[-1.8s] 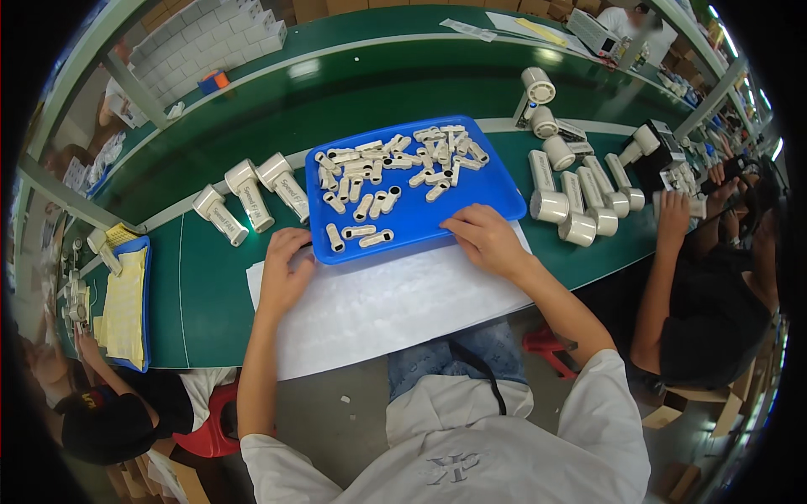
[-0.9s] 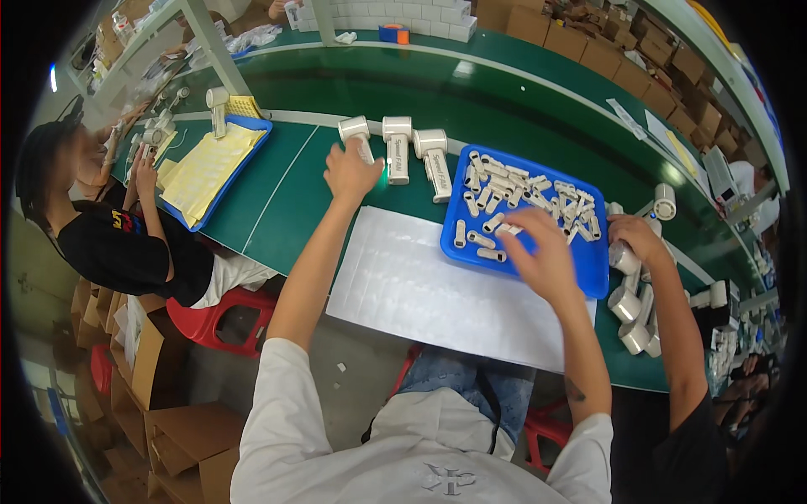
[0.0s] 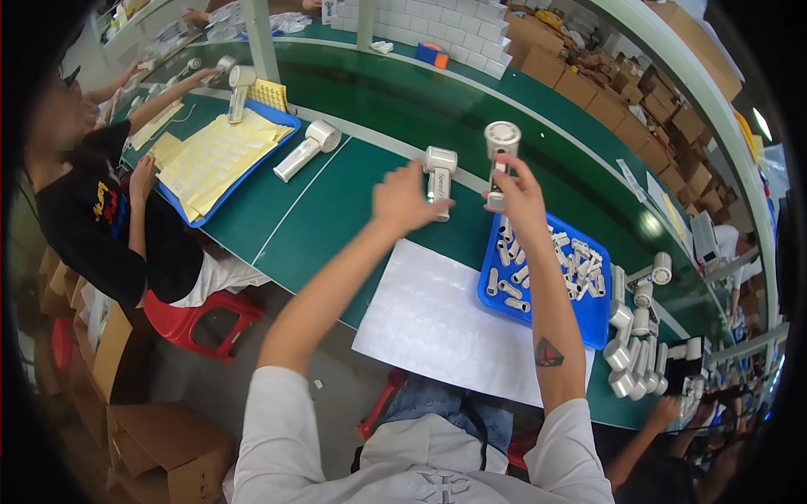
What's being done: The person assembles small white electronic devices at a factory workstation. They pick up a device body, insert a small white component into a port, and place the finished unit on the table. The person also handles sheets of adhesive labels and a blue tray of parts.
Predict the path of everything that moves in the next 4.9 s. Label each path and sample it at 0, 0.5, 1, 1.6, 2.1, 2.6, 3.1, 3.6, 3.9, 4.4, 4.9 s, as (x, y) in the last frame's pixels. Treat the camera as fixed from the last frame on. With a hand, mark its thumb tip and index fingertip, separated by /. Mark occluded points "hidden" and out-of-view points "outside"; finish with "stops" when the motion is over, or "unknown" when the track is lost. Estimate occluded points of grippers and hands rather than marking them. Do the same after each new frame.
white handheld fan: (439, 180) (325, 149) (341, 168) (341, 168) (341, 168) hidden hidden hidden hidden hidden hidden
white handheld fan: (501, 161) (398, 149) (392, 185) (392, 185) (392, 185) hidden hidden hidden hidden hidden hidden
white adhesive label sheets: (464, 323) (464, 323) (464, 323) (464, 323) (464, 323) (464, 323) (464, 323) (483, 330) (487, 327) (486, 328) (490, 334)
left hand: (428, 196)/(406, 159) (312, 168)/(304, 139) (301, 314)/(309, 312) (403, 324)/(404, 341) (325, 299)/(328, 294) (325, 251)/(326, 250) (326, 257)/(327, 257) (388, 252)/(368, 226) (404, 238)/(375, 226) (392, 239)/(363, 239) (395, 234)/(378, 229)
right hand: (489, 172)/(486, 159) (368, 176)/(374, 160) (548, 324)/(551, 303) (538, 307)/(539, 296) (583, 403)/(580, 401) (437, 401)/(440, 396) (410, 402)/(414, 398) (554, 413)/(549, 410) (585, 368)/(585, 366) (570, 367)/(576, 362) (581, 351)/(591, 341)

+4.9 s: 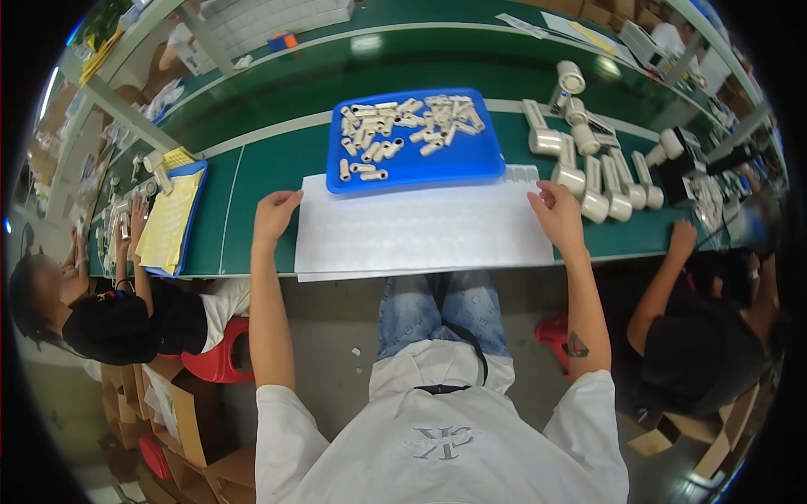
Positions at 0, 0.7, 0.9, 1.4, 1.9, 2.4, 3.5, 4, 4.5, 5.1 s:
white handheld fan body: (567, 165) (567, 165) (567, 165) (567, 165) (566, 165) (470, 220) (450, 217) (436, 215) (422, 205) (422, 205)
small white cover with round black window: hidden hidden hidden hidden hidden hidden hidden (447, 160) (473, 245) (478, 252)
left hand: (302, 190)/(295, 195) (338, 161)/(334, 162) (337, 160)/(334, 161) (337, 163)/(334, 161) (355, 193)/(339, 159) (350, 187)/(338, 174) (445, 232)/(450, 210) (436, 227)/(437, 199) (448, 255)/(448, 239) (459, 269)/(461, 241)
right hand: (531, 198)/(541, 185) (500, 163)/(502, 159) (499, 160)/(500, 156) (512, 168)/(520, 154) (567, 188)/(573, 158) (441, 237)/(444, 200) (467, 152)/(461, 142) (449, 166)/(446, 163) (480, 266)/(483, 241) (486, 257)/(473, 243)

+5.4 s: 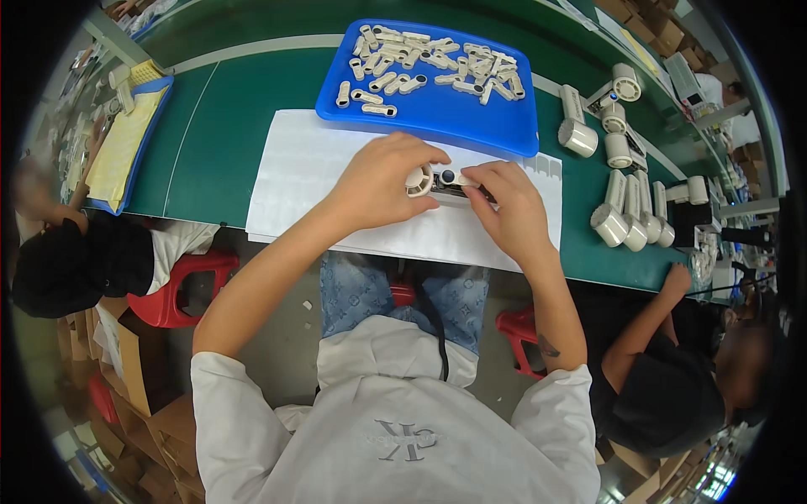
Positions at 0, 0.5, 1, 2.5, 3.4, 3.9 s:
white handheld fan body: (441, 184) (440, 190) (438, 182) (435, 199) (426, 297) (414, 288)
small white cover with round black window: (459, 178) (455, 187) (449, 177) (448, 210) hidden hidden
left hand: (428, 203)/(445, 164) (434, 199)/(442, 176) (427, 193)/(442, 167) (445, 215)/(440, 187) (432, 256)/(432, 258) (423, 251)/(424, 247)
right hand: (472, 191)/(469, 175) (469, 197)/(465, 184) (468, 197)/(466, 188) (450, 221)/(454, 185) (454, 292)/(445, 294) (454, 271)/(431, 274)

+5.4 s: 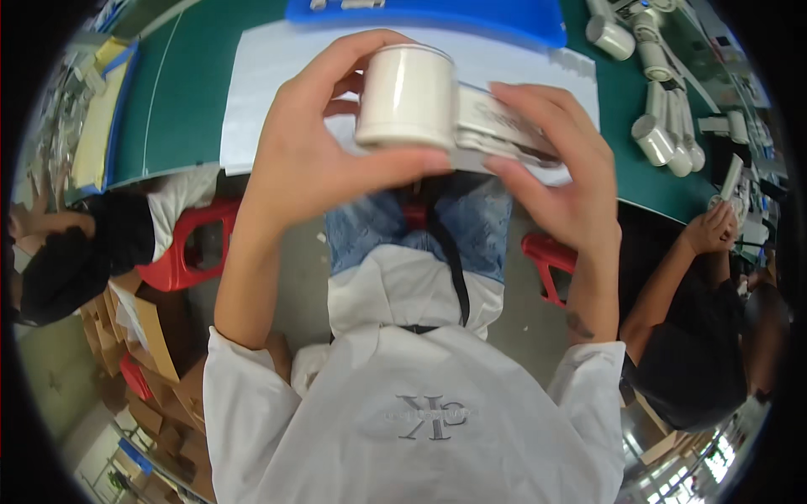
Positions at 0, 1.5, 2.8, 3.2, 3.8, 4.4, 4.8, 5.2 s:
white handheld fan body: (451, 113) (460, 89) (432, 58) (459, 78) (479, 102) stops
small white cover with round black window: (485, 142) (473, 109) hidden hidden hidden hidden hidden hidden
small gray adhesive label: hidden hidden (553, 66) (593, 89) (513, 106) (512, 111) (511, 109) (512, 100)
left hand: (432, 172)/(404, 47) (456, 111)/(457, 73) (426, 75)/(423, 36) (496, 114)/(487, 81) (523, 138)/(511, 98) (525, 135)/(513, 100) unknown
right hand: (497, 165)/(501, 94) (486, 116)/(488, 71) (559, 69)/(560, 60) (595, 103)/(609, 88) (517, 120)/(571, 58) (512, 126)/(564, 66) (512, 126)/(562, 65) (509, 123)/(557, 67)

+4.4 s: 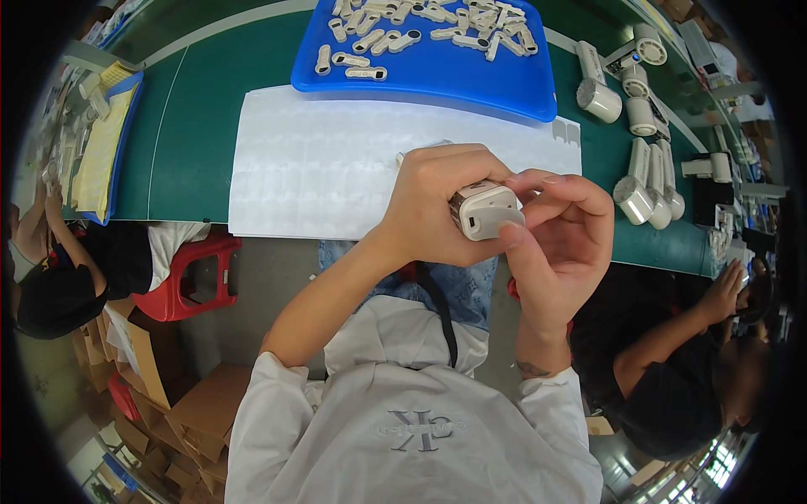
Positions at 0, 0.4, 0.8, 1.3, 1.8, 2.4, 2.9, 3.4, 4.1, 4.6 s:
white handheld fan body: (472, 204) (472, 202) (471, 201) (455, 201) (175, 99) (175, 114) stops
white handheld fan body: (634, 186) (634, 186) (634, 186) (634, 186) (634, 179) (456, 165) (437, 145) (440, 143) (431, 142) (431, 138)
small white cover with round black window: hidden hidden hidden hidden hidden hidden (491, 50) (481, 126) (449, 132) (446, 135)
small gray adhesive label: (498, 220) (498, 217) (499, 206) (471, 205) hidden hidden hidden hidden hidden hidden
right hand: (497, 232)/(549, 177) (497, 230)/(547, 176) (495, 226)/(543, 176) (520, 197)/(510, 168) (616, 209)/(636, 174) (456, 158)/(470, 119) (491, 59)/(504, 63) (491, 142)/(485, 125) (464, 145)/(455, 128) (465, 144)/(461, 132)

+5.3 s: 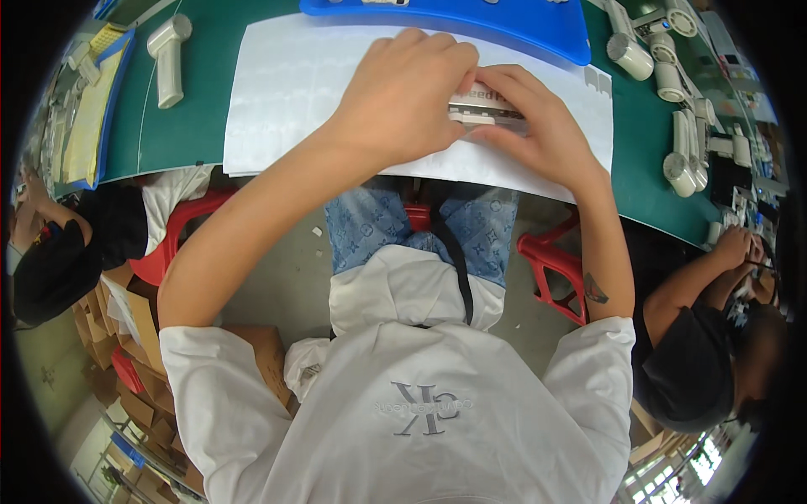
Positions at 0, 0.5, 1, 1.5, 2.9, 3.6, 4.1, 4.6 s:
white handheld fan body: (464, 106) (466, 105) (435, 51) (377, 27) (494, 146) stops
small white cover with round black window: (474, 118) (472, 114) (414, 73) (323, 72) hidden hidden hidden hidden
left hand: (452, 112)/(459, 80) (462, 113)/(460, 76) (429, 92)/(403, 40) (350, 17)/(353, 1) (525, 174)/(521, 135) (529, 172)/(527, 132) (525, 170)/(529, 130) (526, 180)/(522, 144)
right hand: (482, 127)/(477, 77) (479, 126)/(483, 76) (594, 81)/(591, 70) (593, 82)/(593, 74) (540, 172)/(580, 97) (537, 171)/(576, 94) (535, 167)/(572, 88) (542, 148)/(562, 79)

